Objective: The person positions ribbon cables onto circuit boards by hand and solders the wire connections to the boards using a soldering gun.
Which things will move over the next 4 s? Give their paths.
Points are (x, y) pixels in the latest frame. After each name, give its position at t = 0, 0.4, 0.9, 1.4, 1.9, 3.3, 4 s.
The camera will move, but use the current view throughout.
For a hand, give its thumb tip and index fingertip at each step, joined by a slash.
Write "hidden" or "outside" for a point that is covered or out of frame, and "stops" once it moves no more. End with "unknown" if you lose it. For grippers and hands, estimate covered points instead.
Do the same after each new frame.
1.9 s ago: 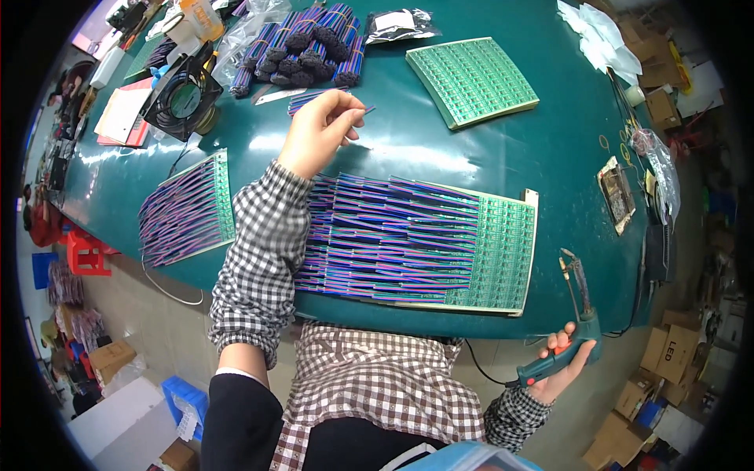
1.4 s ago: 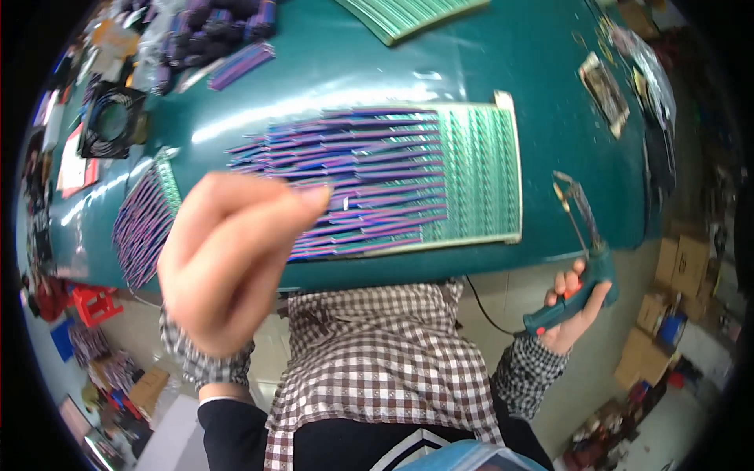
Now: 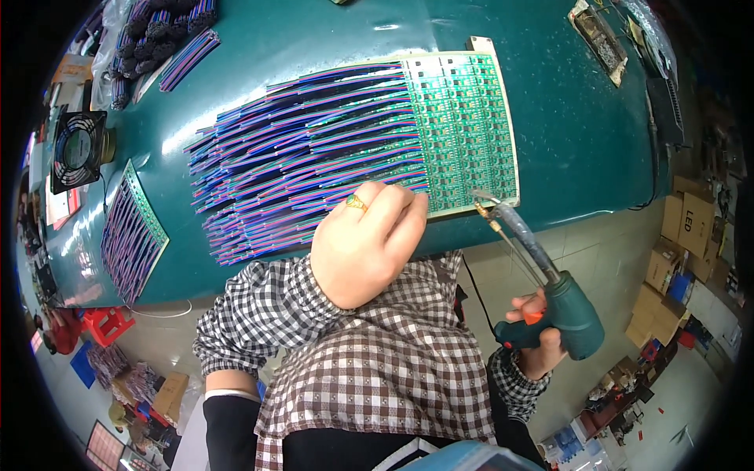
green soldering gun: (563, 299) (556, 297) (546, 301) stops
right hand: (554, 339)/(541, 285) (535, 335)/(531, 284) (508, 339)/(520, 297) (493, 342)/(516, 299) (490, 341)/(513, 298) (505, 342)/(528, 290) (495, 343)/(517, 298)

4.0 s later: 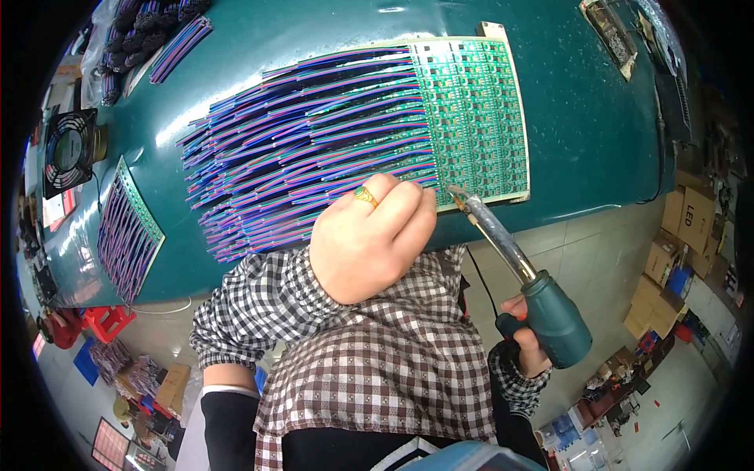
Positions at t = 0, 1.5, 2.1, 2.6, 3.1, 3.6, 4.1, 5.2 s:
green soldering gun: (547, 299) (547, 300) (543, 298) (548, 300) (552, 299) (543, 297) (543, 297) (597, 251)
right hand: (499, 341)/(522, 294) (503, 342)/(523, 294) (495, 339)/(518, 297) (500, 341)/(525, 295) (510, 337)/(526, 290) (499, 340)/(522, 293) (499, 337)/(524, 292) (600, 286)/(568, 239)

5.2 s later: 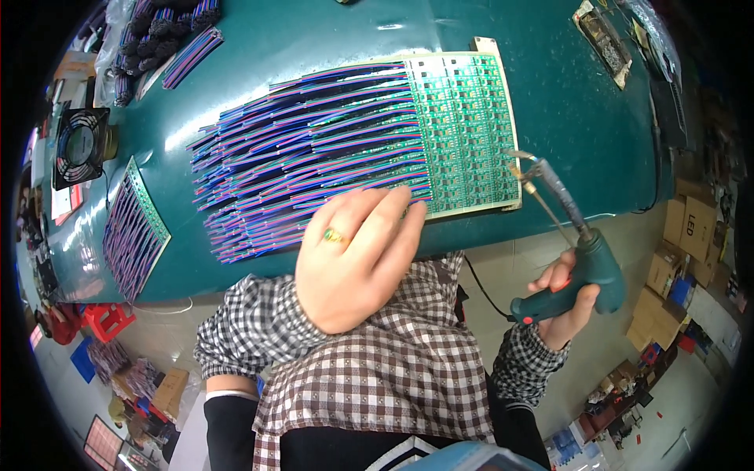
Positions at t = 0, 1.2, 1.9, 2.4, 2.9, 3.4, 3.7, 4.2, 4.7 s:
green soldering gun: (593, 258) (644, 170) (632, 221) (609, 264) (598, 296) (569, 316) (555, 320) (535, 319) (532, 316)
left hand: (394, 242)/(412, 206) (206, 58)/(198, 61) (260, 129)/(274, 105) (399, 245)/(423, 212) (400, 249)/(421, 210) (403, 242)/(425, 212) (400, 239)/(420, 213) (399, 241)/(415, 212) unknown
right hand: (596, 293)/(564, 247) (653, 187)/(622, 169) (645, 235)/(610, 210) (623, 287)/(587, 256) (610, 331)/(579, 283) (552, 360)/(545, 300) (530, 365)/(532, 304) (488, 359)/(508, 315) (482, 358)/(510, 312)

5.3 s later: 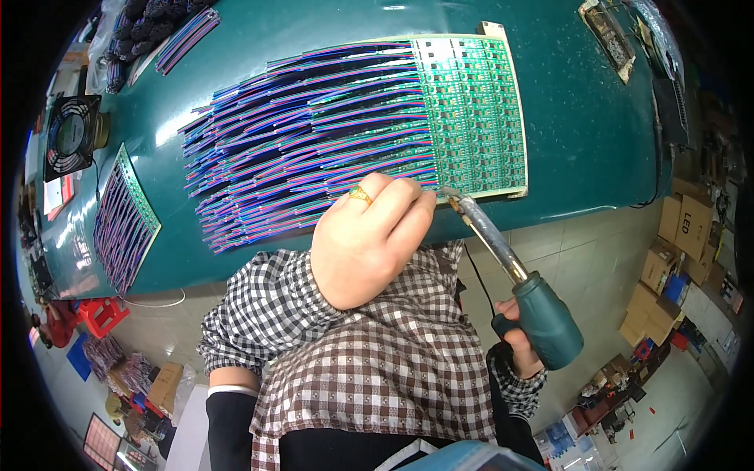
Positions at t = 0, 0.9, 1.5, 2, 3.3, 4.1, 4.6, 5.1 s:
right hand: (488, 341)/(515, 299) (504, 340)/(520, 294) (497, 342)/(515, 299) stops

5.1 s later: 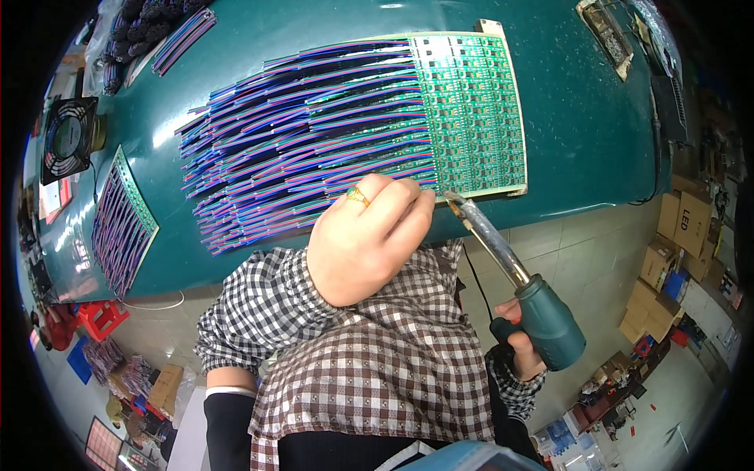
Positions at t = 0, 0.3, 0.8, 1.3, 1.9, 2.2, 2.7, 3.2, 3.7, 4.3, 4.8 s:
green soldering gun: (541, 303) (536, 305) (538, 305) (536, 303) (541, 306) (539, 306) (538, 305) (534, 307) (533, 306) (542, 305) (574, 283)
right hand: (492, 345)/(516, 300) (486, 345)/(512, 302) (486, 346)/(512, 300) (486, 344)/(511, 300) (503, 347)/(521, 297) (493, 347)/(516, 301) (489, 346)/(515, 300) (484, 349)/(511, 301) (485, 347)/(511, 303) (498, 346)/(517, 302) (563, 323)/(552, 267)

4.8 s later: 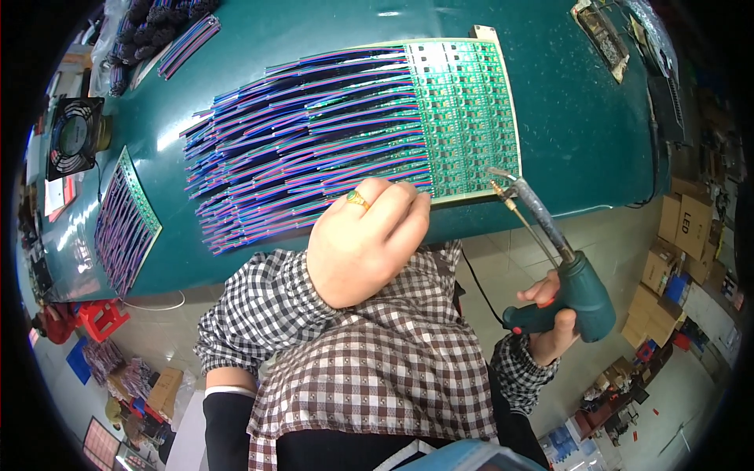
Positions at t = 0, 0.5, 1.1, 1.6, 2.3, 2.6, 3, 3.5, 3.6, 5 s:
green soldering gun: (576, 280) (617, 193) (612, 138) (616, 137) (613, 139) (610, 134) (614, 135) (615, 129) (614, 128) hidden
short multicolored ribbon cable: hidden hidden hidden hidden hidden hidden (183, 56) (183, 65) (171, 67) (297, 51)
left hand: (401, 229)/(423, 195) (395, 236)/(418, 181) (382, 201)/(363, 119) (216, 91)/(208, 44) (203, 58)/(197, 55) (188, 46)/(184, 42) (192, 46)/(188, 43) (192, 59)/(191, 48) (185, 66)/(186, 49) (303, 56)/(312, 35)
right hand: (565, 320)/(554, 266) (633, 216)/(594, 189) (629, 153)/(596, 133) (633, 149)/(600, 133) (626, 151)/(598, 136) (628, 145)/(596, 133) (632, 152)/(596, 130) (632, 146)/(597, 125) (632, 145)/(597, 124) unknown

